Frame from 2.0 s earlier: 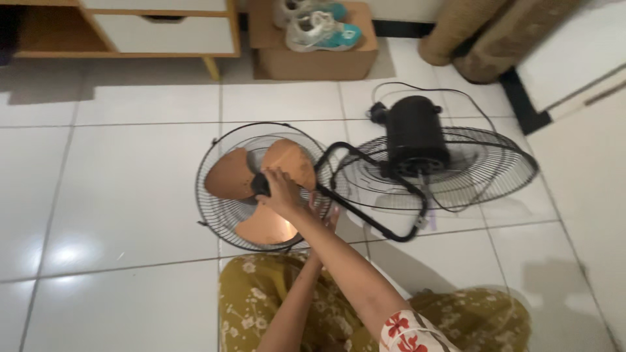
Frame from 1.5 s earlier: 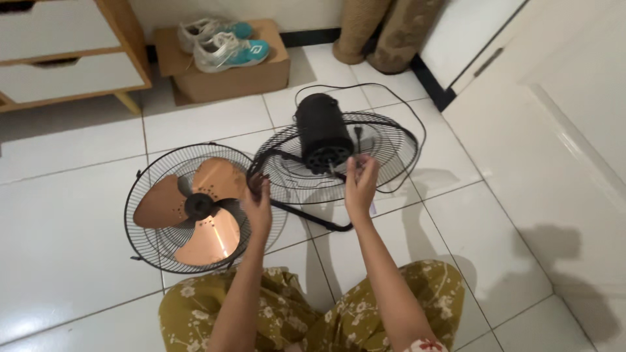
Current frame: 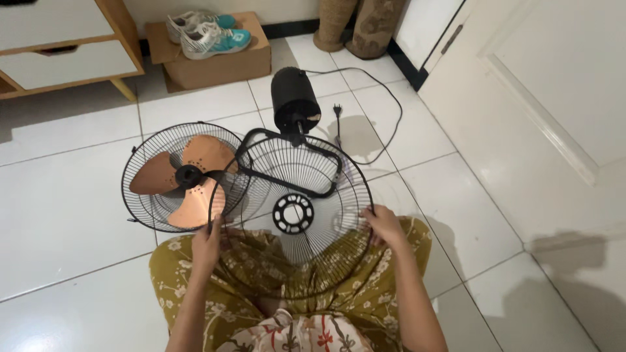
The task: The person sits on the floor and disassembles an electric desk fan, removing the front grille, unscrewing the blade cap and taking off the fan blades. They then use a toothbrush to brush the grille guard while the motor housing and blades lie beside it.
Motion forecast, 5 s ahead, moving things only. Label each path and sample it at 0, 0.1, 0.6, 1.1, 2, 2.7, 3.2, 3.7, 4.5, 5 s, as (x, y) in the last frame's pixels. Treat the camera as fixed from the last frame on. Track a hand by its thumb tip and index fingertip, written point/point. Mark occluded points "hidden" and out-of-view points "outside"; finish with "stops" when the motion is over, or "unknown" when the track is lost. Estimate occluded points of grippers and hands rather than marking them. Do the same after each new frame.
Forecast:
black wire rear fan grille: (292, 213) (293, 210) (292, 201) (287, 198) (292, 205) (293, 199) stops
purple toothbrush: (345, 168) (345, 168) (345, 168) (345, 168) (377, 135) (320, 131) (297, 165) (284, 180) (273, 196) (292, 184)
left hand: (219, 213)/(225, 223) (224, 206)/(228, 219) (223, 201)/(233, 206) (216, 206)/(226, 207) (227, 209)/(236, 228) (235, 205)/(237, 202) (238, 206)/(241, 204) stops
right hand: (364, 209)/(363, 214) (362, 208)/(363, 211) (352, 198)/(353, 199) (349, 169)/(350, 170) (371, 154)/(374, 150) (332, 147)/(341, 154) (312, 180)/(319, 186) (297, 193)/(303, 195) (294, 200)/(299, 197) (304, 197)/(310, 206)

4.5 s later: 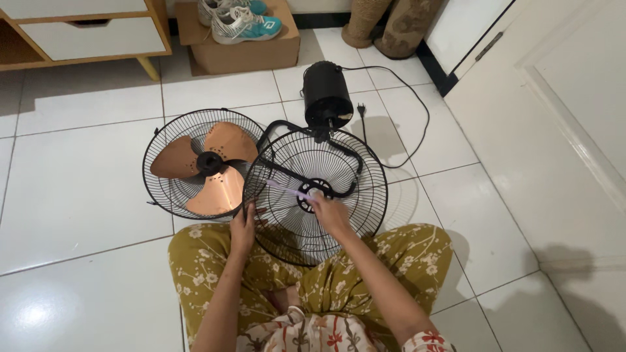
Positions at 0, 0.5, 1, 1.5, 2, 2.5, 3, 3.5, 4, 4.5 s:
purple toothbrush: (291, 191) (310, 180) (308, 179) (323, 181) (323, 184) (311, 188) (317, 186) (304, 181) (291, 189) (300, 166)
right hand: (308, 196)/(313, 193) (318, 194)/(324, 203) (319, 188)/(325, 191) (327, 190)/(331, 196) (322, 190)/(325, 203) (315, 200)/(318, 205) (321, 195)/(321, 203) (305, 190)/(306, 192) (296, 193)/(300, 198) (304, 181)/(305, 187)

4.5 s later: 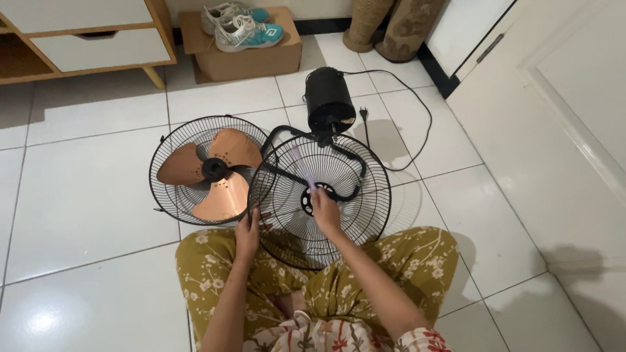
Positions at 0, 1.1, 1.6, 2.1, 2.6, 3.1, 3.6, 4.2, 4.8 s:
purple toothbrush: (304, 171) (296, 180) (298, 191) (328, 175) (308, 184) (290, 207) (330, 178) (306, 189) (328, 172)
left hand: (258, 200)/(262, 193) (257, 201)/(262, 195) (256, 202)/(262, 196) (255, 201)/(262, 196) (258, 202)/(261, 202) (258, 202)/(260, 198) (256, 202)/(263, 198) (279, 180)/(265, 178) (279, 163)/(275, 172)
right hand: (308, 186)/(309, 191) (304, 194)/(306, 199) (315, 202)/(318, 205) (333, 189)/(332, 198) (317, 203)/(318, 203) (305, 217)/(309, 220) (332, 197)/(333, 208) (318, 202)/(322, 208) (328, 183)/(327, 196)

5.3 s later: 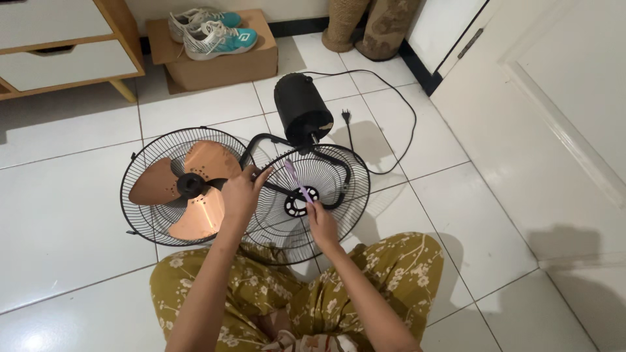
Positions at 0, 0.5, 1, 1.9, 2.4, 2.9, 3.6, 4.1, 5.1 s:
black wire rear fan grille: (301, 201) (297, 203) (295, 209) (273, 211) (267, 208) (255, 196) (250, 198) (245, 203) (300, 200)
purple toothbrush: (298, 182) (342, 175) (295, 134) (316, 128) (316, 151) (332, 133) (316, 121) (327, 117) (304, 100)
left hand: (271, 169)/(256, 177) (266, 170)/(251, 177) (256, 161)/(245, 170) (266, 151)/(244, 153) (282, 150)/(246, 161) (259, 201)/(252, 156) (195, 215)/(186, 197) (216, 210)/(206, 191) (226, 210)/(241, 211)
right hand: (305, 200)/(308, 205) (337, 184)/(354, 189) (306, 152)/(320, 139) (308, 152)/(325, 151) (325, 160)/(335, 154) (324, 154)/(324, 155) (307, 153)/(320, 140) (306, 150)/(326, 146) (321, 135)/(332, 121)

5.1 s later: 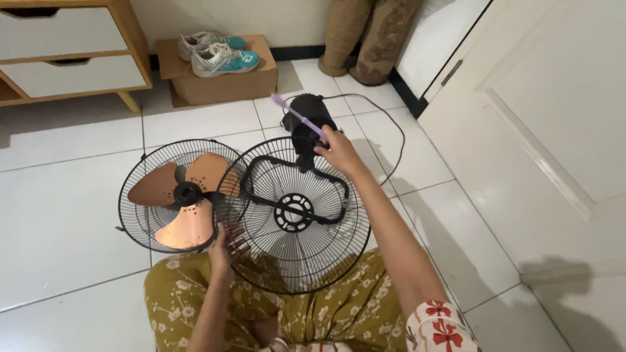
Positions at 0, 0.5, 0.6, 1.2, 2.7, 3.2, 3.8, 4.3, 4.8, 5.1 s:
black wire rear fan grille: (293, 212) (280, 227) (283, 228) (292, 231) (292, 234) (278, 235) (278, 232) (286, 231) (289, 237) (290, 226)
purple toothbrush: (300, 117) (293, 117) (291, 118) (295, 135) (300, 158) (326, 159) (323, 197) (329, 209) (304, 216) (324, 199)
black fan motor housing with stand: (311, 125) (311, 125) (311, 125) (309, 129) (307, 126) (308, 126) (315, 119) (297, 117) stops
left hand: (220, 219)/(235, 222) (197, 226)/(214, 233) (205, 228)/(204, 228) (313, 143)/(318, 113) (319, 154)/(333, 128) (323, 159)/(333, 135) (309, 143)/(302, 127) (286, 162)/(274, 162) (276, 167)/(263, 170) (259, 163)/(248, 169)
right hand: (315, 150)/(326, 138) (302, 152)/(315, 147) (304, 153)/(318, 148) (301, 165)/(319, 161) (318, 173)/(328, 178) (315, 176)/(327, 181) (341, 210)/(352, 213) (346, 228)/(352, 236) (321, 235)/(328, 242) (338, 219)/(345, 230)

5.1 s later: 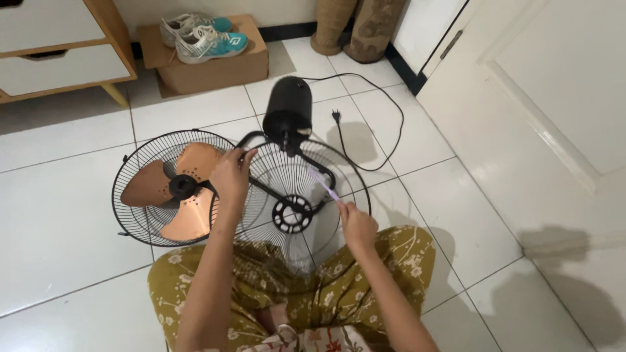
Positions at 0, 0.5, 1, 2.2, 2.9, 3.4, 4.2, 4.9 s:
black wire rear fan grille: (291, 213) (297, 204) (311, 218) (287, 225) (287, 219) (285, 214) (282, 162) (284, 160)
purple toothbrush: (324, 184) (296, 183) (292, 207) (279, 222) (281, 200) (281, 196) (289, 179) (304, 174)
left hand: (256, 152)/(244, 158) (255, 140)/(246, 146) (260, 157)/(250, 168) (225, 180)/(223, 180) (214, 197)/(215, 198) (204, 206)/(210, 207) (201, 188)/(205, 185) (203, 184)/(203, 179)
right hand: (339, 203)/(346, 214) (309, 197)/(319, 211) (309, 225)/(319, 230) (296, 233)/(301, 235) (294, 219)/(298, 219) (298, 215)/(301, 215) (304, 200)/(309, 205) (315, 198)/(316, 203)

